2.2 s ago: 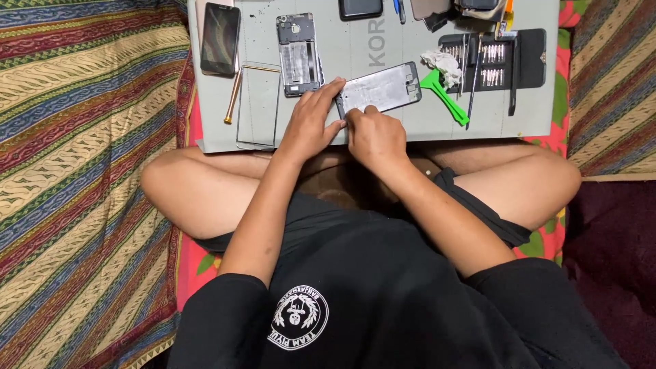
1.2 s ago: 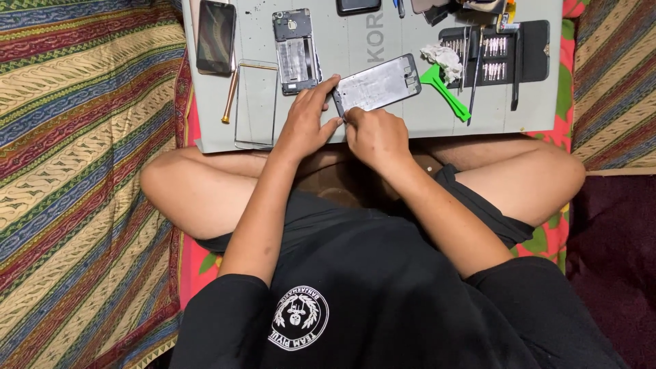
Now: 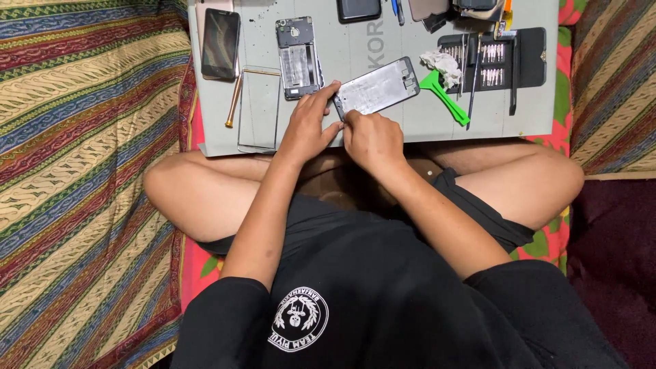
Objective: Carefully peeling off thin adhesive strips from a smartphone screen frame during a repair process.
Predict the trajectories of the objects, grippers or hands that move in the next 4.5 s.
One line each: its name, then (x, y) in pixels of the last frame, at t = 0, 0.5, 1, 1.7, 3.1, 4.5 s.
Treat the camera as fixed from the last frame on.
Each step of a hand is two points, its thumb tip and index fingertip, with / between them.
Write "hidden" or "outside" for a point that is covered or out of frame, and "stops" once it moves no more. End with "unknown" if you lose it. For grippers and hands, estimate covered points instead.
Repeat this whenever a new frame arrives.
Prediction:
right hand: (351, 125)/(352, 126) (348, 118)/(348, 118) (349, 123)/(350, 124) (350, 119)/(346, 118) (353, 131)/(352, 131) (367, 124)/(362, 100)

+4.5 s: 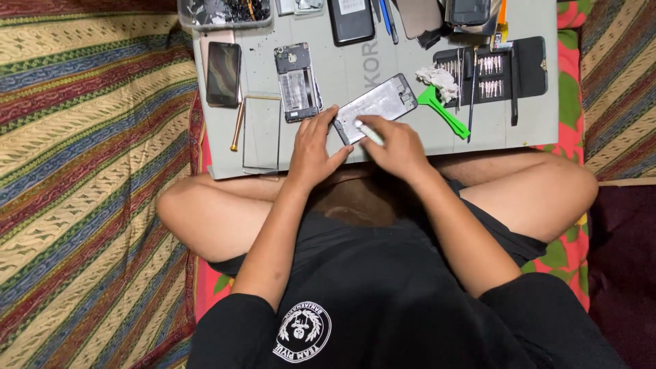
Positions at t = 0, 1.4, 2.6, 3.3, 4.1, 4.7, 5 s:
silver smartphone screen frame: (375, 108) (373, 90) (374, 82) (369, 84) stops
small metal scraper blade: (369, 132) (406, 110) (392, 104) (384, 99) stops
left hand: (350, 148)/(337, 109) (365, 135)/(348, 106) (377, 118)/(377, 87) (370, 116)/(367, 76) stops
right hand: (366, 143)/(361, 120) (393, 96)/(400, 80) (383, 96)/(388, 82) (370, 91)/(373, 81) stops

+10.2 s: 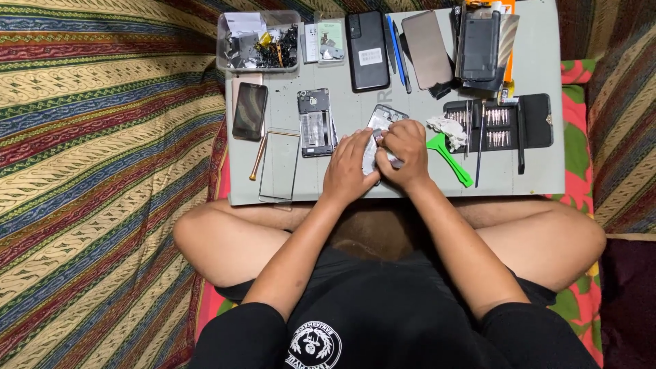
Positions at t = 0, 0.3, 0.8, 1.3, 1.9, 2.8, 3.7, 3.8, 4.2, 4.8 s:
small metal scraper blade: (390, 153) (388, 152) (388, 154) (388, 153) (391, 154) (388, 154) (393, 151) (396, 145) (399, 136) (400, 134)
right hand: (378, 146)/(380, 145) (378, 144)/(380, 144) (375, 145)/(378, 143) (375, 144)/(378, 142) (379, 145)/(381, 145) (377, 143)/(379, 143) (380, 145)/(380, 142) (385, 144)/(383, 140) (390, 137)/(389, 137) (390, 139)/(390, 138)

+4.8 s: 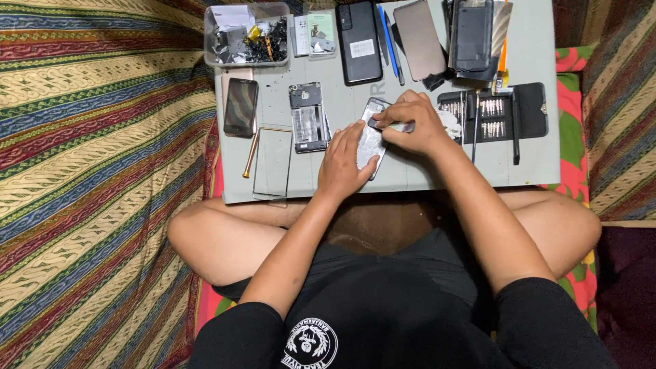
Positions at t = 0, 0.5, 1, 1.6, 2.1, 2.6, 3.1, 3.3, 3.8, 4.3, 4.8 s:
small metal scraper blade: (395, 126) (393, 126) (392, 125) (392, 126) (393, 125) (389, 125) (394, 125) (392, 125) (393, 123) (414, 147) (407, 153)
right hand: (385, 131)/(385, 130) (381, 130)/(382, 129) (381, 130)/(386, 129) (380, 131)/(386, 129) (383, 129)/(388, 129) (374, 129)/(383, 129) (384, 129)/(390, 127) (381, 126)/(386, 127) (382, 125)/(387, 124) (401, 137)/(397, 134) (399, 146)/(397, 145)

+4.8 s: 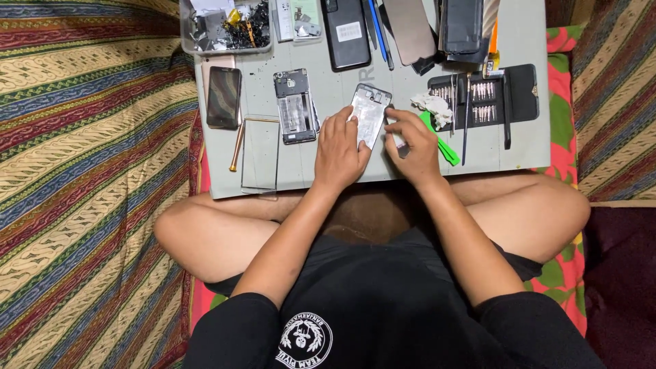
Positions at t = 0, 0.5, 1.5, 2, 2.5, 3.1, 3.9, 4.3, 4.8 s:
small metal scraper blade: (398, 139) (408, 137) (358, 122) (357, 126) (356, 117) (383, 109) (350, 115) (347, 121) (377, 102)
crumpled white tissue: (433, 108) (439, 106) hidden hidden hidden (369, 101) hidden hidden (367, 100)
left hand: (363, 142)/(355, 120) (370, 163)/(353, 123) (367, 164)/(346, 131) (365, 164)/(345, 133) (364, 164)/(345, 137) (363, 163)/(345, 139) (362, 163)/(345, 139) (358, 162)/(346, 140) (365, 160)/(346, 143)
right hand: (390, 133)/(387, 132) (400, 129)/(398, 129) (372, 122)/(366, 113) (369, 123)/(365, 118) (370, 119)/(361, 113) (388, 113)/(383, 102) (368, 110)/(362, 112) (364, 114)/(359, 118) (385, 107)/(372, 96)

